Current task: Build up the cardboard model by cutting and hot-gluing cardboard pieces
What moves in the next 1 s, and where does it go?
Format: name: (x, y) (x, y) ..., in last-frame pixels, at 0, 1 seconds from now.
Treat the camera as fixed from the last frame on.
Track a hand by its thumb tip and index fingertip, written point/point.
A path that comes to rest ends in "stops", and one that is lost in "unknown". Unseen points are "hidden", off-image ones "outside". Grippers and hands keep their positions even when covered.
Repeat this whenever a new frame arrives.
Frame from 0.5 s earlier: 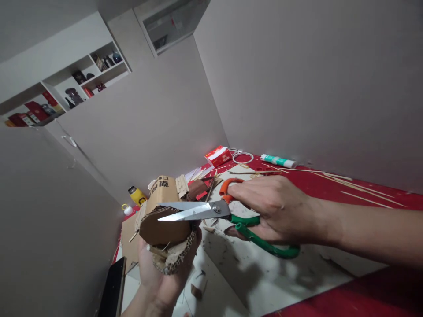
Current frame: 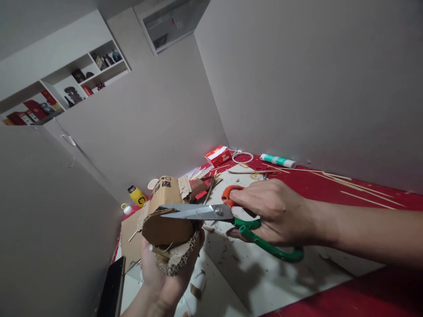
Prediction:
orange and green scissors: (229, 214) (248, 207)
cardboard boat model with printed canopy: (167, 220) (176, 218)
left hand: (156, 223)/(170, 209) (160, 215)/(177, 195)
right hand: (229, 227)/(235, 212) (248, 226)/(253, 201)

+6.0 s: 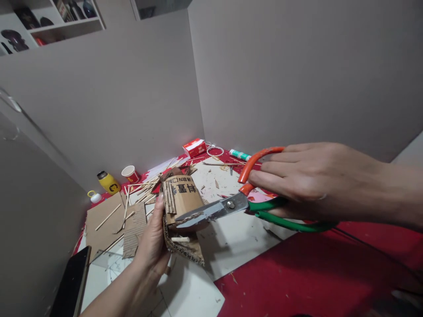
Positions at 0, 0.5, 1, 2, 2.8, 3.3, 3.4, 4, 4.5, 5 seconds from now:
orange and green scissors: (243, 203) (243, 206) (264, 199) (236, 231) (240, 248) stops
cardboard boat model with printed canopy: (182, 211) (184, 213) (173, 204) (134, 189) (191, 226) (202, 225) (201, 223) (194, 228) stops
left hand: (165, 194)/(178, 192) (168, 195)/(182, 194) (158, 197)/(172, 191) (127, 198)/(143, 181) (179, 229)/(189, 212) (181, 247)/(170, 230) (192, 255)/(175, 230) (196, 250)/(177, 218) (194, 246)/(181, 218) (201, 250)/(180, 217)
right hand: (259, 188)/(259, 189) (262, 191)/(267, 196) (266, 197)/(278, 188) (249, 235)/(251, 235) (223, 246)/(184, 183) (211, 235)/(198, 189) (213, 238)/(199, 196) (197, 235)/(181, 218) (193, 233)/(178, 219) (192, 231)/(178, 217)

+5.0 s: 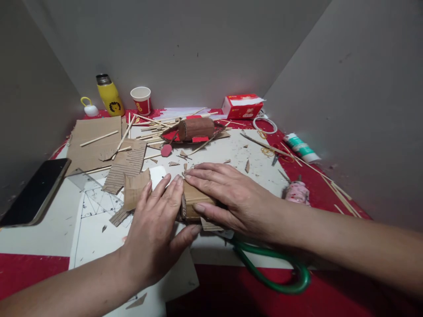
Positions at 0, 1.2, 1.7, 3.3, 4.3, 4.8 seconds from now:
cardboard boat model with printed canopy: (197, 203) (195, 202) (195, 203) (209, 202) (200, 184) (199, 182)
left hand: (194, 226)/(187, 181) (202, 245)/(182, 188) (208, 248)/(181, 187) (221, 187)/(211, 158) (195, 164)/(185, 168) (188, 163)/(178, 171)
right hand: (196, 206)/(183, 178) (194, 206)/(182, 178) (195, 204)/(181, 179) (280, 266)/(256, 234) unknown

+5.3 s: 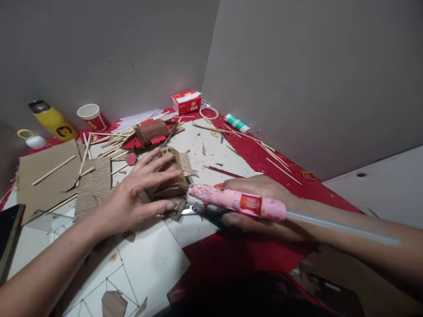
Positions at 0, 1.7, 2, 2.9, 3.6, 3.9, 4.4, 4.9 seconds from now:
pink hot glue gun: hidden (267, 187) (250, 177) (260, 181) (260, 181) hidden hidden hidden
left hand: (173, 202)/(181, 172) (170, 191)/(180, 175) (170, 191)/(180, 176) (156, 187)/(157, 179) (159, 191)/(160, 190) (162, 192)/(176, 174) stops

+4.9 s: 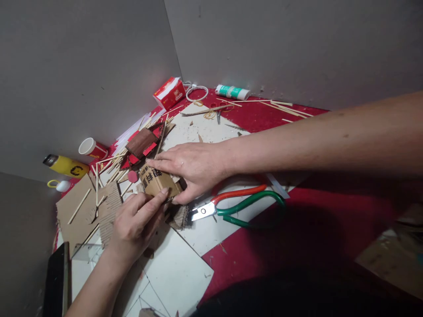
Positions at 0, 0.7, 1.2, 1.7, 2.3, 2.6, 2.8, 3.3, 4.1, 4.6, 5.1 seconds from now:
cardboard boat model with printed canopy: (162, 188) (155, 169) (140, 181) (140, 199) (131, 208) (129, 209) (126, 210) (125, 209) (126, 206) (128, 188) hidden
left hand: (160, 207)/(168, 190) (111, 182)/(117, 174) (104, 189)/(146, 173) (112, 188)/(138, 173) (114, 192)/(140, 176) (112, 192)/(138, 175) (112, 193)/(138, 176) (106, 192)/(131, 175) (108, 192)/(133, 177) (113, 194)/(128, 175) unknown
right hand: (173, 199)/(145, 167) (167, 177)/(145, 130) (159, 193)/(127, 137) (160, 220)/(98, 185) (143, 244)/(130, 238) (146, 244)/(134, 240) (135, 255)/(123, 251) (129, 249)/(122, 241) (132, 241)/(120, 241) (138, 196)/(77, 168) (137, 213)/(118, 163)

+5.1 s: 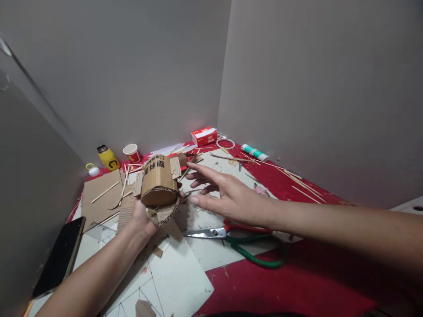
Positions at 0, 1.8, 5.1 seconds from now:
cardboard boat model with printed canopy: hidden (195, 227) (187, 204)
right hand: (190, 198)/(183, 165) (226, 260)/(195, 203) unknown

